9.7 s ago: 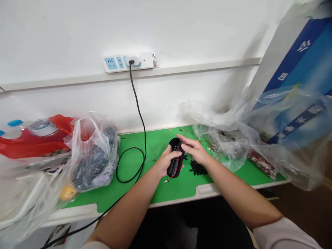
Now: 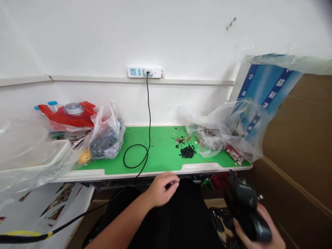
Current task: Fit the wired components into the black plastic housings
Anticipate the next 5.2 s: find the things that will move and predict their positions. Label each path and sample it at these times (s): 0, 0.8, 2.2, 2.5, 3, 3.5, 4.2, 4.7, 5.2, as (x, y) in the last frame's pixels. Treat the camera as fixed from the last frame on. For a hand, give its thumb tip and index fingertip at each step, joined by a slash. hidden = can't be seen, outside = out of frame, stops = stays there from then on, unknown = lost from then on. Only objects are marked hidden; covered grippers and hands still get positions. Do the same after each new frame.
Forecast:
black plastic housing with wire: hidden (161, 133) (167, 131) (167, 132) (171, 126) (170, 123) (161, 124) (162, 125) (161, 129)
black plastic housing with wire: hidden (154, 132) hidden (153, 139) (155, 141) hidden hidden hidden hidden
black plastic housing with wire: hidden (150, 133) (145, 128) stops
small wired component: hidden hidden hidden hidden hidden hidden hidden (175, 137) (168, 126)
left hand: (177, 184)/(180, 183) (155, 135)/(152, 128) unknown

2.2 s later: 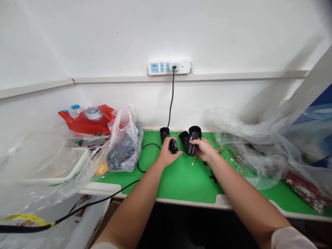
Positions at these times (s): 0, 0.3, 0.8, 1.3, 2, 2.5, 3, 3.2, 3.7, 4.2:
black plastic housing with wire: (193, 140) (194, 142) (200, 136) (202, 133) (188, 133) (190, 135) (189, 140) stops
small wired component: hidden hidden hidden hidden hidden (204, 149) (199, 137) (198, 137) (198, 138) (196, 138)
right hand: (189, 142)/(190, 139) (192, 143)/(191, 141) (197, 135)/(196, 135) (205, 130)/(200, 128) (211, 157)/(210, 159) (206, 153)/(205, 154) (201, 138)/(198, 134) (200, 137)/(197, 133) (200, 137)/(198, 133) (199, 139)/(198, 139)

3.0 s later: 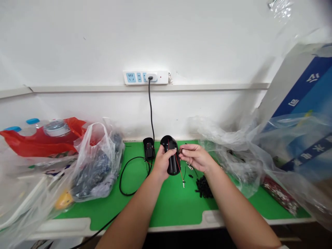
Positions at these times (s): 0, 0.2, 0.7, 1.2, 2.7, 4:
right hand: (183, 153)/(181, 148) (183, 152)/(180, 147) (183, 152)/(181, 147) (181, 154)/(181, 153) (181, 156)/(181, 153) (177, 158)/(172, 160)

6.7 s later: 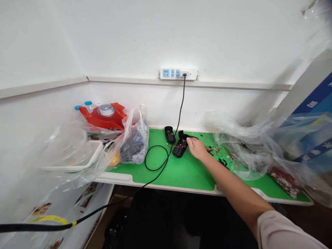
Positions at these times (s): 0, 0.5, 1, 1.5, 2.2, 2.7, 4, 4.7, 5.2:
black plastic housing with wire: (181, 147) (190, 153) (199, 175) (198, 149) (193, 148) stops
right hand: (187, 139)/(186, 144) (205, 145)/(197, 139) (208, 170)/(200, 157) (206, 158)/(207, 159) (204, 146)/(202, 143) (205, 146)/(202, 143) (203, 148)/(202, 148) (198, 150)/(192, 148) (198, 149)/(194, 144)

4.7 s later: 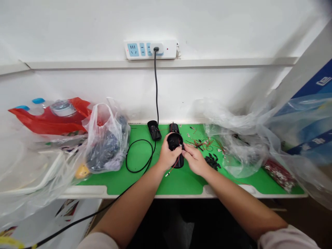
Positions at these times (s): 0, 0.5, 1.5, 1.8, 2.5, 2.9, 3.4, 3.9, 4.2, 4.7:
left hand: (181, 147)/(176, 136) (182, 147)/(177, 135) (183, 152)/(178, 139) (180, 148)/(176, 139) (180, 146)/(174, 134) (181, 150)/(177, 138) (178, 144)/(178, 143) stops
right hand: (182, 152)/(176, 149) (183, 151)/(178, 144) (184, 156)/(179, 157) (182, 152)/(176, 146) (181, 152)/(177, 148) (184, 157)/(179, 147) (189, 149)/(183, 144) (187, 156)/(181, 151) stops

